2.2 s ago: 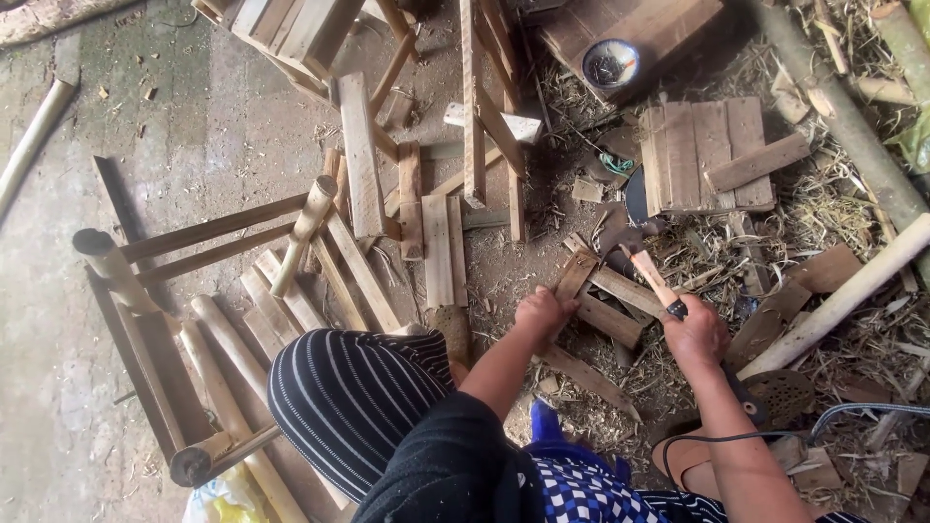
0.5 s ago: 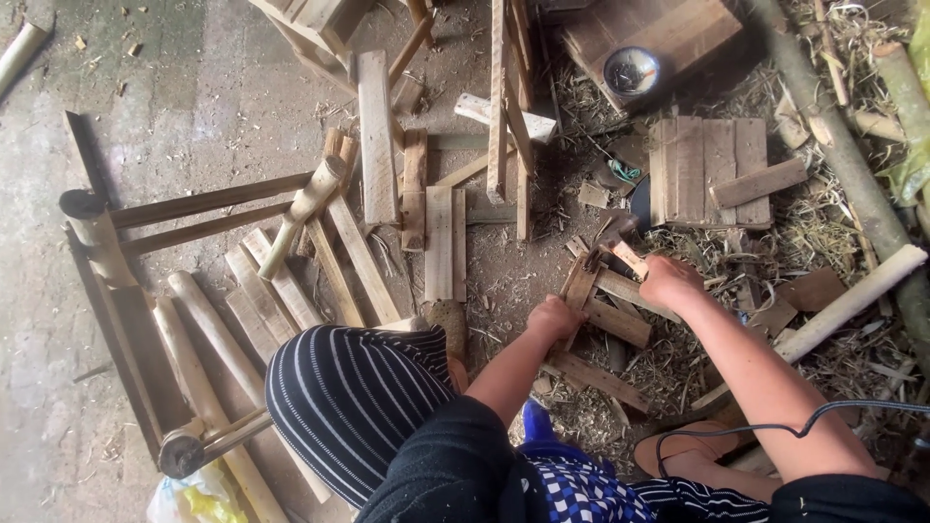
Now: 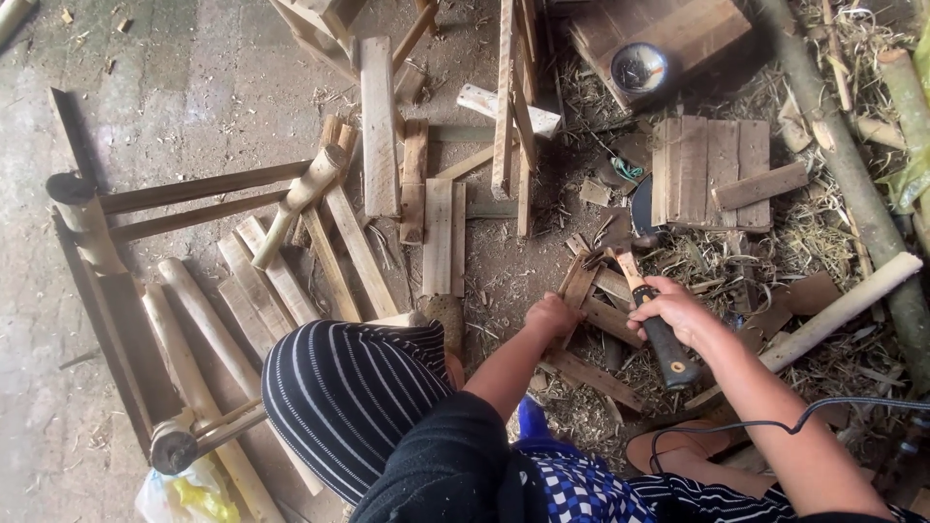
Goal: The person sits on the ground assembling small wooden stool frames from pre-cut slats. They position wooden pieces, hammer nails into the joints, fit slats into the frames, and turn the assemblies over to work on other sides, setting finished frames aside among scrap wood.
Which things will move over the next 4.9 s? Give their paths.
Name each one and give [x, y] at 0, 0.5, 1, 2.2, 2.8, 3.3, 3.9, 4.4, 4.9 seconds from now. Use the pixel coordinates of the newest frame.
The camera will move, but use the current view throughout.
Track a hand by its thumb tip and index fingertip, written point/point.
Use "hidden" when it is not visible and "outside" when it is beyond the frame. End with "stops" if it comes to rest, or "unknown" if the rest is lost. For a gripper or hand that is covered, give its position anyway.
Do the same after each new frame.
claw hammer with wooden handle and black grip: [639, 291] [642, 287] [593, 303] [644, 326] [662, 321] [638, 303] [621, 295] [620, 299] [629, 317]
wooden frame with three slats on a crossbar: [589, 323] [587, 322] [610, 313] [589, 318] [583, 321] stops
left hand: [593, 318]/[553, 311] [590, 316]/[549, 309] [586, 315]/[554, 309] [575, 298]/[571, 256] [568, 308]/[552, 275] [563, 308]/[552, 278] stops
right hand: [634, 315]/[646, 280] [634, 310]/[637, 265] [587, 334]/[586, 285] [628, 353]/[650, 327] [659, 348]/[665, 329] [633, 314]/[636, 305] [622, 307]/[624, 301] [615, 312]/[619, 315] [633, 328]/[635, 317]

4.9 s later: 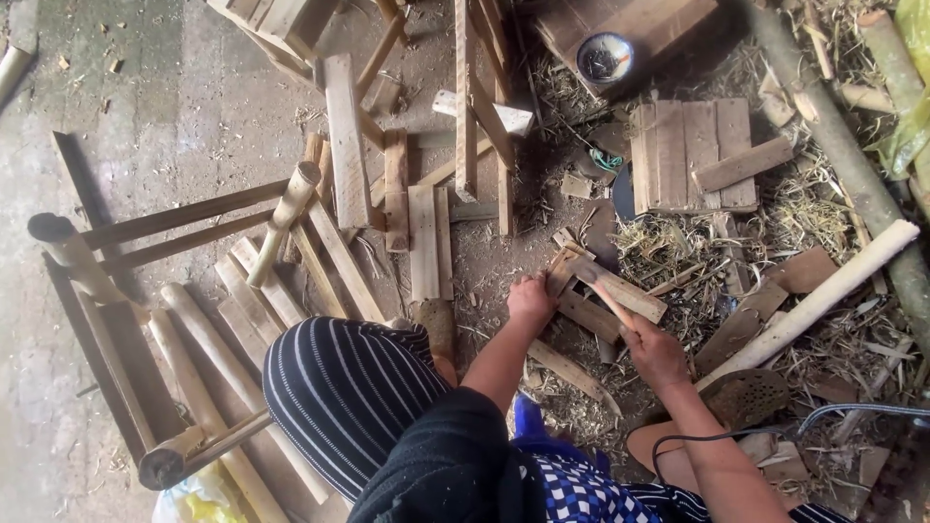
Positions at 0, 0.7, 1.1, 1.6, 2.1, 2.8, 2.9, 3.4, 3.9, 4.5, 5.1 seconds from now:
claw hammer with wooden handle and black grip: [622, 314] [621, 301] [607, 298] [692, 317] [675, 298] [630, 301] [616, 299] [617, 277] [632, 254] [693, 275] [682, 304]
wooden frame with three slats on a crossbar: [577, 312] [577, 314] [575, 312] [579, 312] [575, 313] [576, 309] [574, 306] [576, 307] [574, 308] [572, 307] [644, 231]
left hand: [555, 302]/[542, 276] [557, 302]/[544, 279] [557, 304]/[544, 280] [564, 302]/[546, 275] [556, 294]/[538, 301] [557, 274]/[539, 297] [556, 273]/[538, 297] [555, 272]/[538, 298] [554, 273]/[536, 295] [547, 269]/[536, 289] [574, 219]/[583, 230]
right hand: [626, 324]/[629, 313] [621, 312]/[623, 305] [606, 312]/[612, 310] [682, 327]/[692, 328] [660, 316]/[671, 319] [632, 309]/[629, 327] [621, 310]/[624, 328] [615, 289]/[616, 308] [629, 266]/[617, 288] [689, 295]/[691, 308] [671, 315]/[692, 305]

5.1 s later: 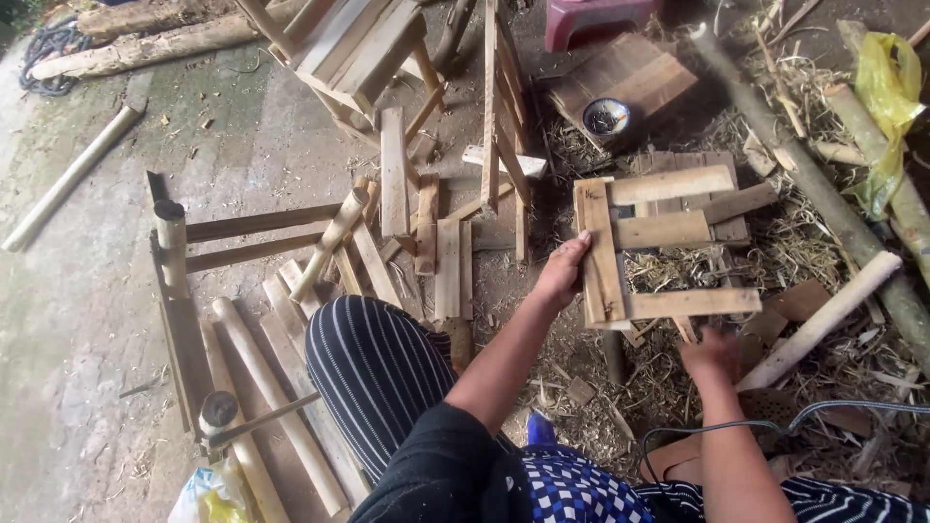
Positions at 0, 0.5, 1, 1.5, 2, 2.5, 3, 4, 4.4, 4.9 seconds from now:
claw hammer with wooden handle and black grip: [689, 333] hidden hidden hidden hidden [694, 330] [694, 334] [693, 341] [699, 329] [649, 321]
wooden frame with three slats on a crossbar: [647, 244] [634, 198] [623, 209] [614, 218] [622, 225] [611, 256] [577, 280] [558, 307] [547, 304] [548, 300]
left hand: [587, 232]/[594, 244] [568, 206]/[574, 217] [510, 194]/[565, 185] [496, 201]/[557, 187] [536, 212]/[571, 201] [542, 259]/[545, 257] [532, 292]/[530, 290] [540, 323]/[525, 332] [537, 324]/[517, 332] [536, 314]/[514, 317]
right hand: [678, 339]/[698, 333] [655, 277]/[657, 286] [668, 271]/[673, 286] [668, 278]/[671, 277] [683, 269]/[691, 266] [682, 275]/[695, 265] [653, 284]/[667, 274] [688, 362]/[704, 367] [683, 349]/[698, 353] [644, 330]/[644, 344]

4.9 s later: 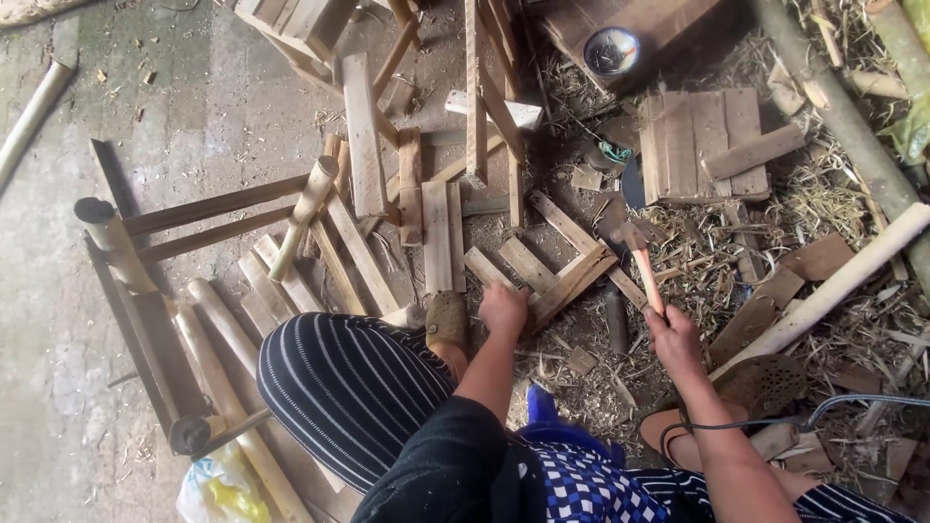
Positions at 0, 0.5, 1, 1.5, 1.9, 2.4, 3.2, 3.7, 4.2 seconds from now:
claw hammer with wooden handle and black grip: [652, 293] [642, 305] [642, 299] [649, 283] [643, 297] [636, 301] [630, 291] [639, 287] [642, 291]
left hand: [529, 287]/[506, 290] [565, 291]/[572, 264] [564, 289]/[572, 264] [563, 288]/[572, 264] [561, 289]/[570, 264] [561, 290]/[570, 264] [560, 290]/[570, 263] [558, 290]/[569, 263] [566, 296]/[570, 265]

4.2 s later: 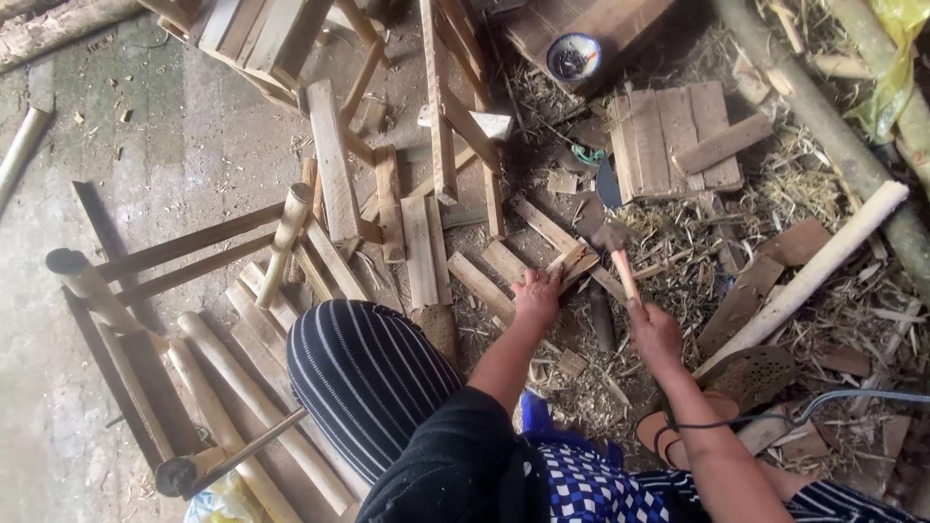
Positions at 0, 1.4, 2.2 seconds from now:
claw hammer with wooden handle and black grip: [631, 291] [575, 331] [624, 315]
left hand: [558, 300]/[559, 268] [504, 305]/[487, 308] [507, 304]/[491, 306]
right hand: [634, 303]/[630, 326] [568, 340]/[584, 339] [619, 322]/[634, 330]

